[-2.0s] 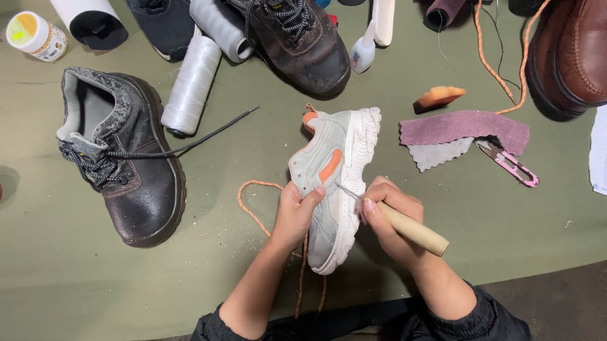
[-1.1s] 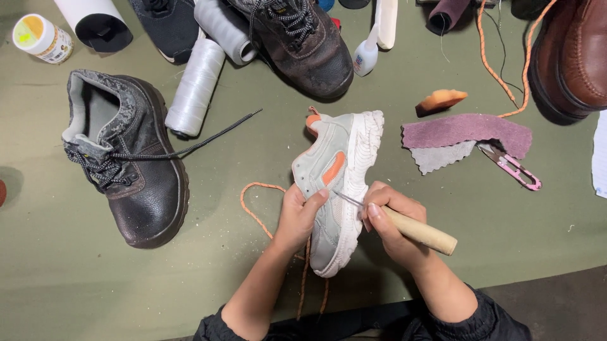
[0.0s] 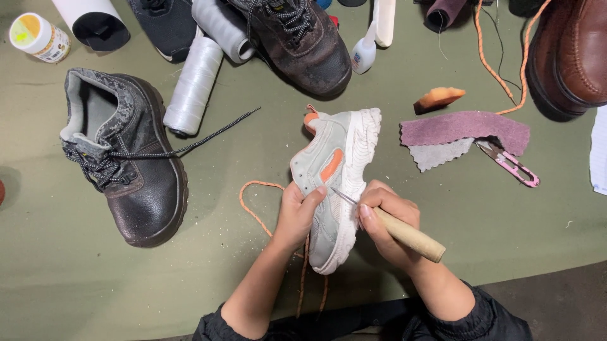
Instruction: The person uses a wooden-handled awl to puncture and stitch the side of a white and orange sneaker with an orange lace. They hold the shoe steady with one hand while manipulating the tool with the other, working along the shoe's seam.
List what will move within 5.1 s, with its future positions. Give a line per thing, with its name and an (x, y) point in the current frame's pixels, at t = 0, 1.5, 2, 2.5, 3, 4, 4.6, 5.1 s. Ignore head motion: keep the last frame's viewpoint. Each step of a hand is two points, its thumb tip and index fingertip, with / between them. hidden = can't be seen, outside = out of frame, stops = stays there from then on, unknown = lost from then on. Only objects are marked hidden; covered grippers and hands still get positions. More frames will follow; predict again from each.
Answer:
wooden-handled awl: (394, 226) (405, 208) (403, 216) (424, 208) (421, 220) (418, 226) (417, 234) (414, 239)
left hand: (326, 185)/(329, 168) (342, 197)/(330, 170) (345, 199)/(331, 174) (351, 209)/(340, 189) stops
right hand: (360, 205)/(358, 224) (373, 184)/(370, 207) (372, 189)/(368, 210) (384, 187)/(386, 210) (384, 195)/(384, 219) (385, 201)/(384, 225) (381, 207)/(380, 229) (382, 211)/(379, 232)

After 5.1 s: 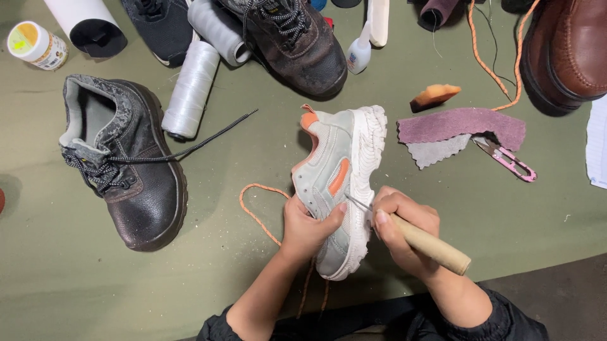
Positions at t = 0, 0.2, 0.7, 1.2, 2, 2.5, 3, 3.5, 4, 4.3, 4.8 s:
wooden-handled awl: (412, 235) (414, 234) (418, 222) (403, 248) (407, 239) (410, 235) (410, 241) (404, 244) stops
left hand: (347, 208)/(336, 186) (347, 207)/(335, 186) (345, 210)/(335, 189) (337, 207)/(336, 184) (322, 204)/(329, 178) stops
right hand: (379, 208)/(377, 229) (379, 207)/(376, 228) (385, 198)/(383, 221) (373, 222)/(374, 238) (375, 220)/(372, 238) (377, 218)/(374, 237) (377, 221)/(375, 238) (373, 226)/(371, 240) stops

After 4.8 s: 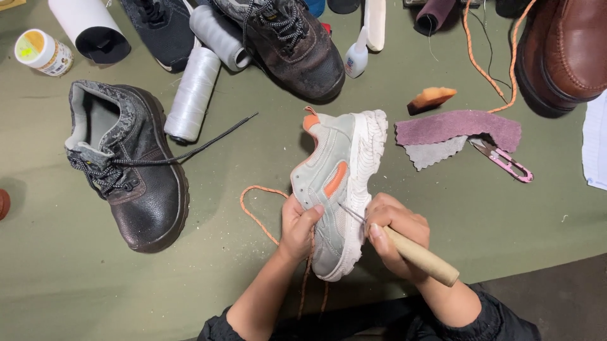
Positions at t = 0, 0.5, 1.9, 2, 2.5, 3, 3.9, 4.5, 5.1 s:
wooden-handled awl: (403, 245) (404, 241) (410, 242) (407, 251) (395, 262) (395, 261) (396, 258) (390, 262) (392, 264)
right hand: (373, 226)/(370, 240) (374, 221)/(369, 236) (380, 222)/(377, 240) (377, 230)/(372, 246) (369, 239)/(364, 253) stops

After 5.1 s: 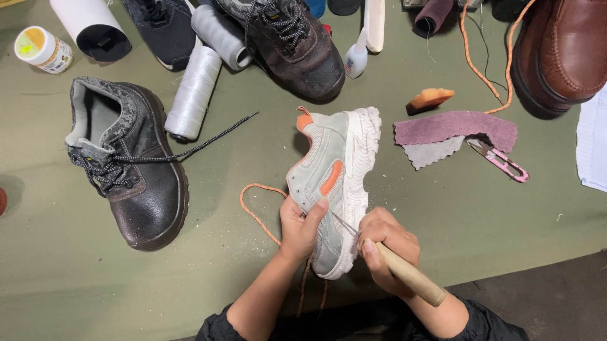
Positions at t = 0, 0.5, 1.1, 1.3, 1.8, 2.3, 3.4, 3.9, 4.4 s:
wooden-handled awl: (392, 260) (395, 255) (398, 252) (399, 248) (396, 255) (399, 252) (402, 247) (402, 251) (404, 245)
right hand: (368, 237)/(362, 251) (371, 235)/(364, 247) (373, 231)/(366, 245) (375, 229)/(368, 243) (372, 235)/(366, 247) (374, 234)/(366, 245) (380, 228)/(371, 242) stops

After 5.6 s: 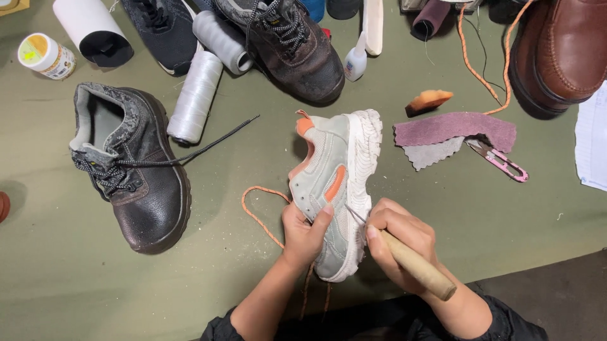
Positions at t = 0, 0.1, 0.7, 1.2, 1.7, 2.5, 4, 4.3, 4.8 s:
left hand: (330, 207)/(332, 197) (330, 207)/(334, 201) (330, 208)/(334, 201) (329, 208)/(331, 213) (329, 208)/(332, 199) (330, 208)/(333, 199) (329, 208)/(331, 194) (329, 207)/(330, 189) (329, 207)/(330, 188)
right hand: (372, 225)/(375, 241) (374, 224)/(376, 240) (371, 227)/(376, 242) (374, 228)/(376, 242) (374, 228)/(374, 244) (375, 232)/(374, 248) (373, 241)/(372, 255) stops

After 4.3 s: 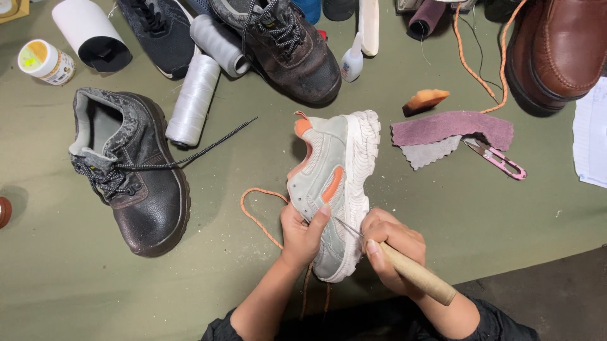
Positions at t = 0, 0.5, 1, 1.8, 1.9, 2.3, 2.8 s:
white and orange sneaker with orange lace: (334, 192) (333, 192) (333, 191) (334, 192) (334, 192) (335, 192) (349, 205)
wooden-handled awl: (398, 261) (398, 262) (406, 248) (409, 247) (409, 244) (414, 248) (509, 214)
left hand: (327, 207)/(328, 189) (327, 207)/(328, 188) (327, 207)/(329, 191) (327, 208)/(330, 194) (327, 207)/(331, 194) (328, 207)/(331, 197) (325, 205)/(340, 185)
right hand: (370, 240)/(368, 254) (368, 240)/(368, 254) (375, 232)/(373, 247) (378, 224)/(378, 241) (379, 225)/(378, 240) (384, 227)/(382, 241) (503, 197)/(491, 175)

